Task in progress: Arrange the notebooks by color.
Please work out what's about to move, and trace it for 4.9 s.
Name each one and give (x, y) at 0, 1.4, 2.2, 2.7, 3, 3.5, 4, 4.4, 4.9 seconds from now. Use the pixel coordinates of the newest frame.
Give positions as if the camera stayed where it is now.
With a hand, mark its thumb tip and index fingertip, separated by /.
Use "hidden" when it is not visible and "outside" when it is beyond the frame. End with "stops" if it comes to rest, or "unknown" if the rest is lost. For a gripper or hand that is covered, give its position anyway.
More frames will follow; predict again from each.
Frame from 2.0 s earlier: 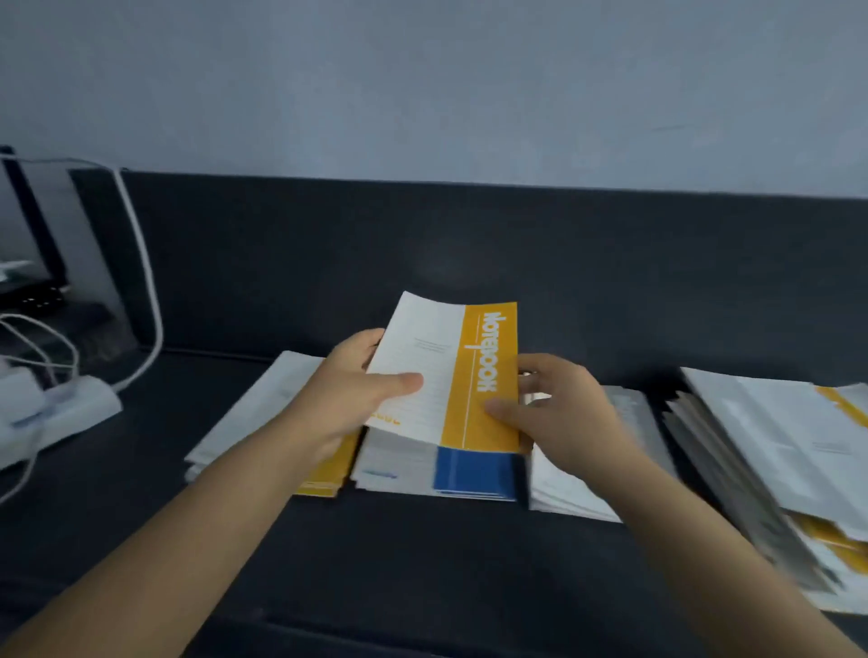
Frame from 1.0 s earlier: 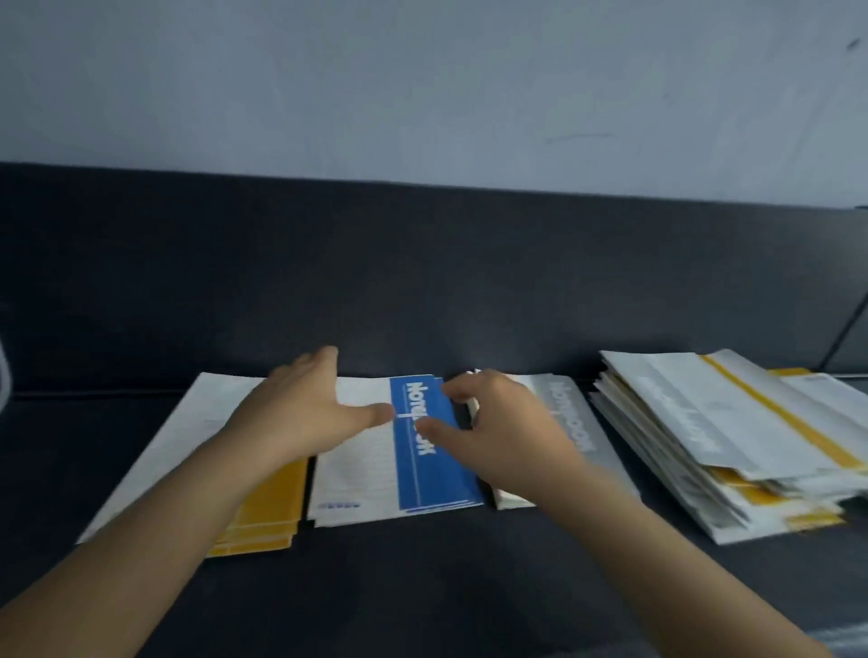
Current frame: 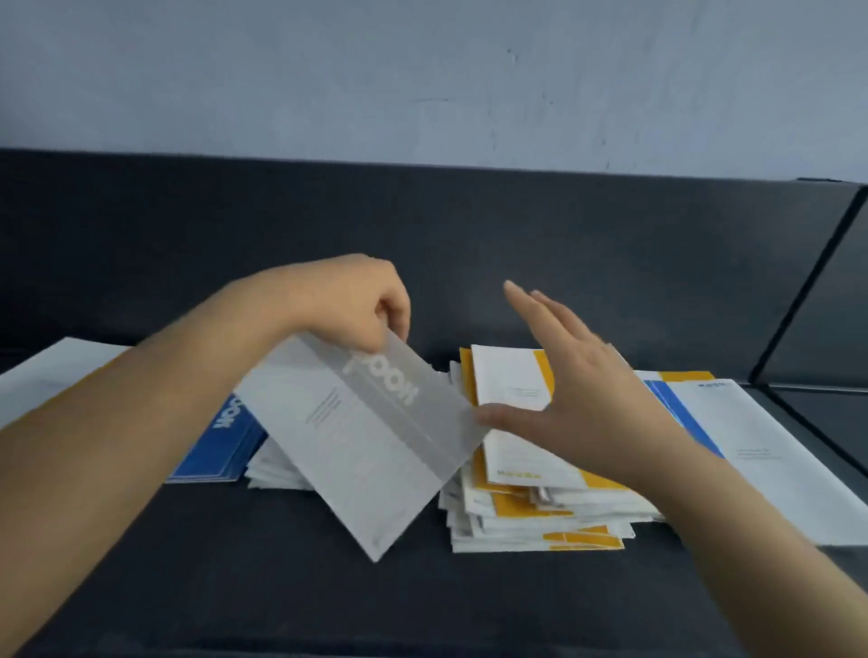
gray and white notebook: (359, 427) (332, 412) (332, 412) (332, 412) (332, 412) (332, 412) hidden hidden hidden
yellow and white notebook: (522, 400) (459, 386) (79, 406) (78, 396) stops
gray and white notebook: hidden hidden (519, 408) (519, 408) (519, 408) (445, 367) (362, 429) (354, 428) (308, 418)
left hand: (370, 338)/(401, 356) (409, 360)/(405, 313) (32, 400)/(35, 363) (223, 359)/(227, 316) (479, 396)/(456, 379) (390, 404)/(405, 361) (349, 376)/(344, 364) (377, 468)/(358, 388) (265, 499)/(366, 456)
right hand: (467, 403)/(503, 267) (463, 356)/(491, 339) (70, 395)/(95, 362) (293, 366)/(350, 338) (525, 411)/(593, 446) (498, 375)/(503, 354) (395, 390)/(407, 367) (430, 389)/(453, 367) (420, 391)/(437, 381)

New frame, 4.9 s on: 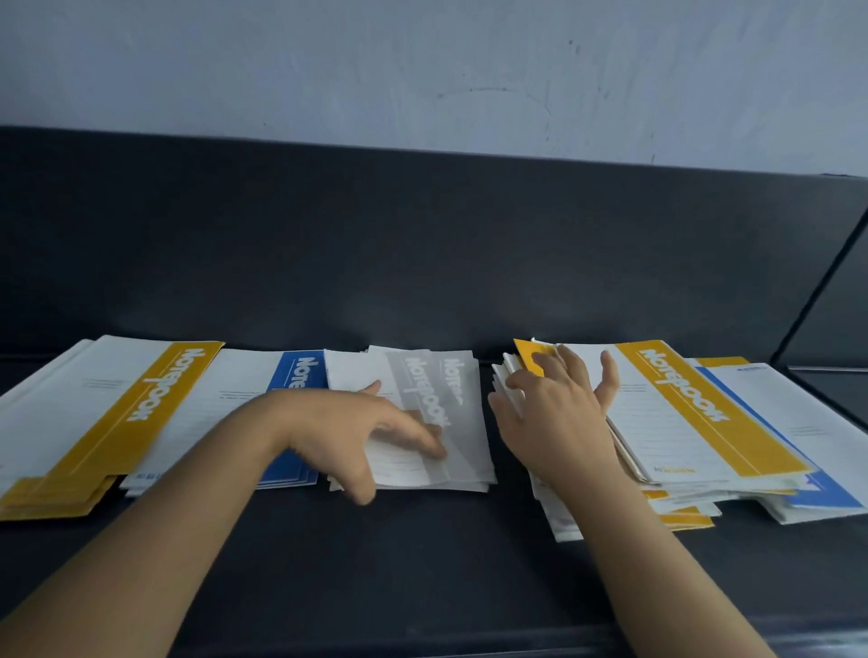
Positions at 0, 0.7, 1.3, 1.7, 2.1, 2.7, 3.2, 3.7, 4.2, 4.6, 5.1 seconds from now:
gray and white notebook: (393, 414) (419, 416) (419, 416) (419, 416) (419, 416) (419, 416) (419, 416) (419, 416) (419, 416) hidden hidden
yellow and white notebook: (671, 410) (677, 403) (573, 400) (346, 373) (100, 377) (106, 402) stops
gray and white notebook: hidden hidden (654, 395) (654, 395) (654, 395) (654, 395) (620, 404) (525, 377) (443, 392) (426, 414) (414, 416)
left hand: (363, 499)/(453, 450) (467, 425)/(412, 329) (568, 391)/(515, 347) (342, 352)/(318, 300) (106, 402)/(94, 315) (182, 380)/(141, 290) (606, 412)/(538, 353) (506, 377)/(491, 304) (399, 309)/(441, 307) (500, 455)/(422, 369) (430, 510)/(443, 401)
right hand: (498, 383)/(505, 373) (579, 373)/(612, 347) (573, 393)/(594, 383) (359, 374)/(393, 332) (129, 409)/(154, 359) (165, 381)/(206, 332) (632, 422)/(674, 417) (567, 394)/(587, 340) (491, 421)/(520, 398) (515, 445)/(559, 411) (584, 389)/(592, 419)

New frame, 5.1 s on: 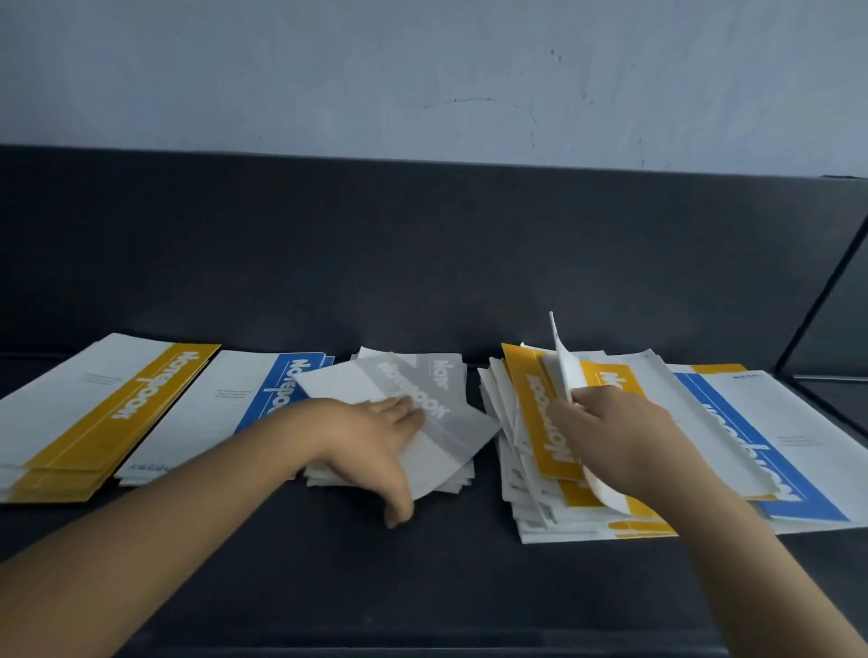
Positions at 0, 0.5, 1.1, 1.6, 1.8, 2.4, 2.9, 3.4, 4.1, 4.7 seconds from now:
yellow and white notebook: (590, 407) (555, 354) (173, 379) (160, 409) (119, 398) stops
gray and white notebook: (685, 414) (685, 414) (685, 414) (685, 414) (685, 414) (634, 422) (509, 328) (437, 369) (424, 410) (394, 405)
yellow and white notebook: hidden hidden hidden hidden hidden hidden (673, 427) (673, 427) (618, 415) (535, 394)
left hand: (402, 509)/(425, 403) (399, 458)/(412, 390) (105, 327)/(108, 286) (125, 359)/(128, 334) (252, 365)/(244, 322) (575, 409)/(542, 375) (481, 357)/(467, 357) (369, 315)/(341, 278) (446, 418)/(435, 364) (527, 381)/(480, 330)
right hand: (556, 394)/(568, 424) (520, 375)/(542, 378) (175, 365)/(246, 321) (155, 388)/(195, 349) (280, 387)/(320, 351) (616, 425)/(697, 427) (555, 341)/(547, 338) (494, 405)/(519, 342) (571, 406)/(666, 397) (592, 370)/(595, 357)

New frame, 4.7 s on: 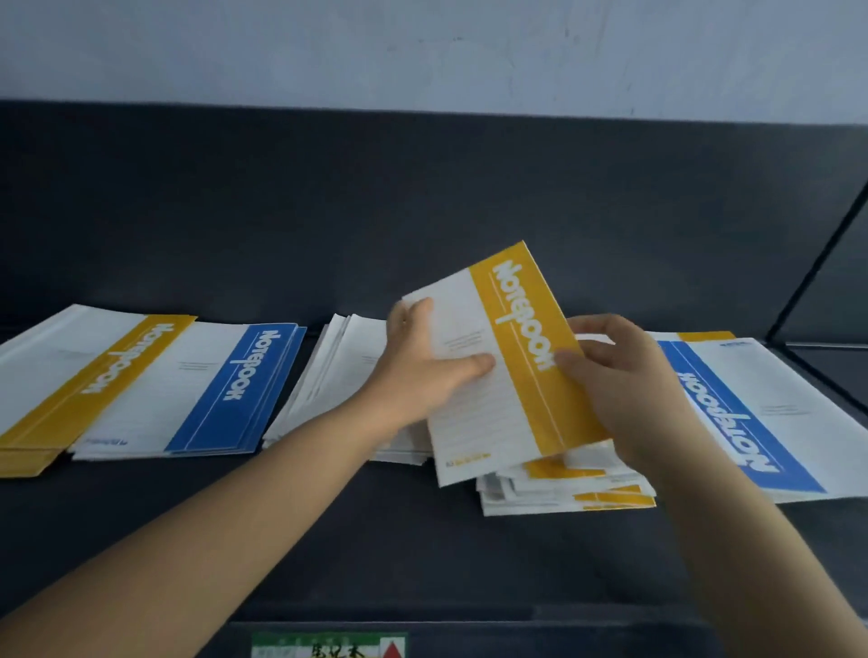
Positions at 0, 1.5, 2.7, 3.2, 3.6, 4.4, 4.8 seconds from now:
yellow and white notebook: (502, 364) (79, 386) (52, 368) stops
gray and white notebook: hidden hidden (584, 330) (372, 355) (393, 352) (393, 375) (379, 381)
yellow and white notebook: hidden hidden (535, 405) (535, 405) (535, 405) (526, 393) (536, 385)
left hand: (493, 350)/(448, 297) (73, 368)/(24, 296) (543, 349)/(495, 305) (302, 315)/(331, 285) (393, 352)/(370, 333) (474, 368)/(457, 355) (440, 403)/(392, 355)
right hand: (561, 337)/(566, 324) (45, 348)/(92, 303) (619, 319)/(635, 313) (461, 295)/(482, 265) (439, 378)/(447, 354) (464, 442)/(518, 365) (542, 409)/(518, 335)

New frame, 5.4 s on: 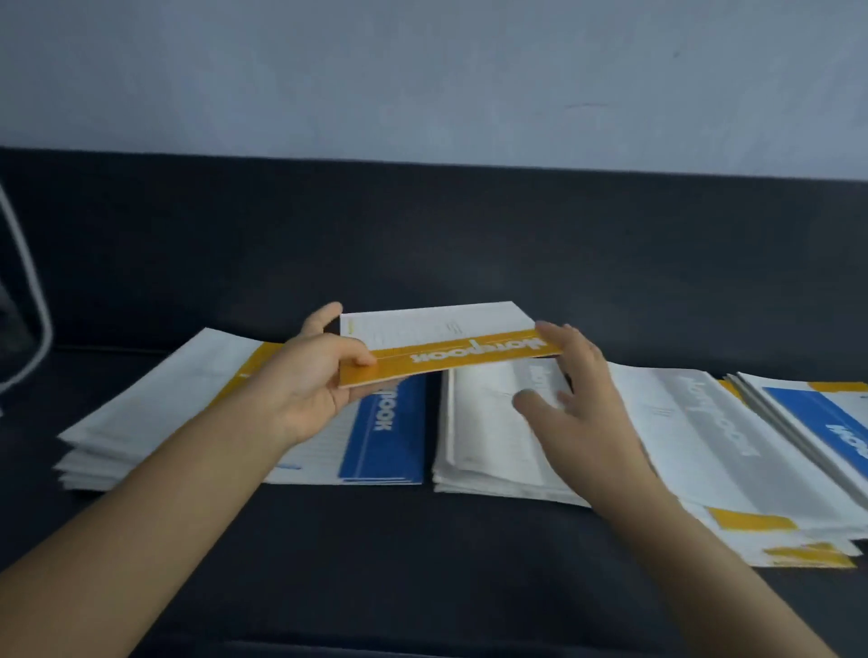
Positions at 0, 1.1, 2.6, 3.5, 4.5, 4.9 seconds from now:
yellow and white notebook: (441, 342) (210, 395) (231, 396) (231, 396) (231, 396) hidden
gray and white notebook: (705, 434) (705, 434) (600, 388) (502, 423) stops
yellow and white notebook: hidden hidden (741, 466) (711, 449) (353, 345) (222, 398)
left hand: (375, 365)/(354, 309) (222, 395)/(204, 355) (533, 363)/(562, 320) (681, 411)/(624, 382) (321, 320)/(297, 280) (213, 391)/(204, 338)
right hand: (517, 388)/(525, 318) (226, 385)/(249, 355) (665, 404)/(683, 362) (711, 454)/(799, 422) (397, 366)/(422, 324) (238, 403)/(257, 364)

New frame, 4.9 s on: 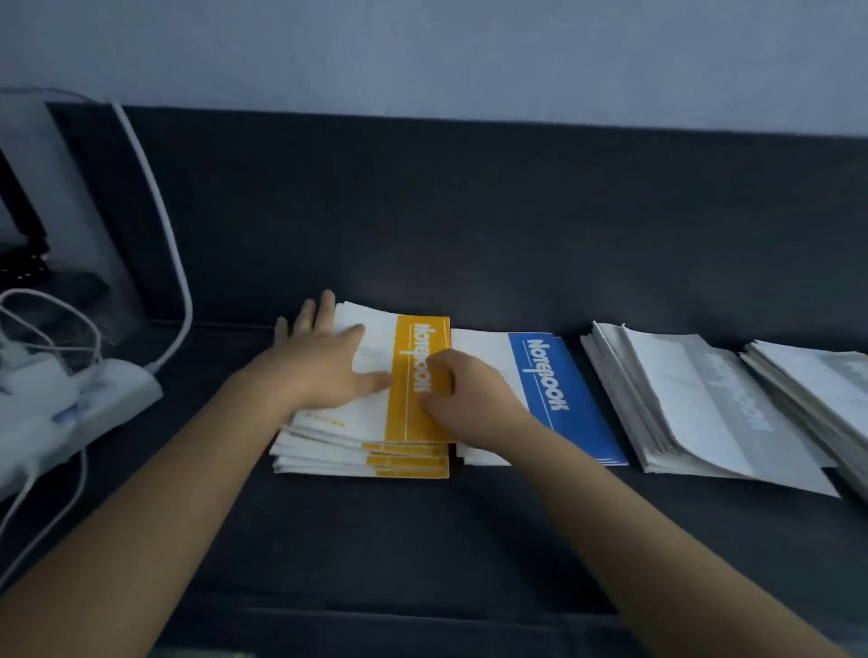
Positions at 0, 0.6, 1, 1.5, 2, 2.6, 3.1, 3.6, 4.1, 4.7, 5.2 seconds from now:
yellow and white notebook: (380, 377) (359, 367) (359, 367) (359, 367) (359, 367) (359, 367) (359, 367) (359, 367) hidden hidden hidden
gray and white notebook: (827, 387) (827, 387) (827, 387) (797, 392) (674, 398) (709, 396) (691, 387) stops
yellow and white notebook: hidden hidden hidden hidden outside outside (857, 417) (788, 437) (505, 400) (400, 388) (377, 386)
left hand: (395, 370)/(361, 315) (557, 346)/(533, 265) outside/(815, 325) (803, 374)/(802, 307) (729, 407)/(644, 327) (829, 471)/(723, 354) outside/(831, 347) (718, 367)/(710, 337) (461, 292)/(445, 256) (343, 339)/(322, 358) (378, 343)/(327, 299)
right hand: (423, 383)/(426, 343) (588, 345)/(624, 279) (859, 408)/outside (860, 393)/outside (726, 395)/(742, 381) (774, 362)/(773, 327) (827, 394)/(850, 379) (788, 323)/(791, 260) (555, 336)/(541, 329) (446, 379)/(456, 361) (404, 371)/(427, 355)

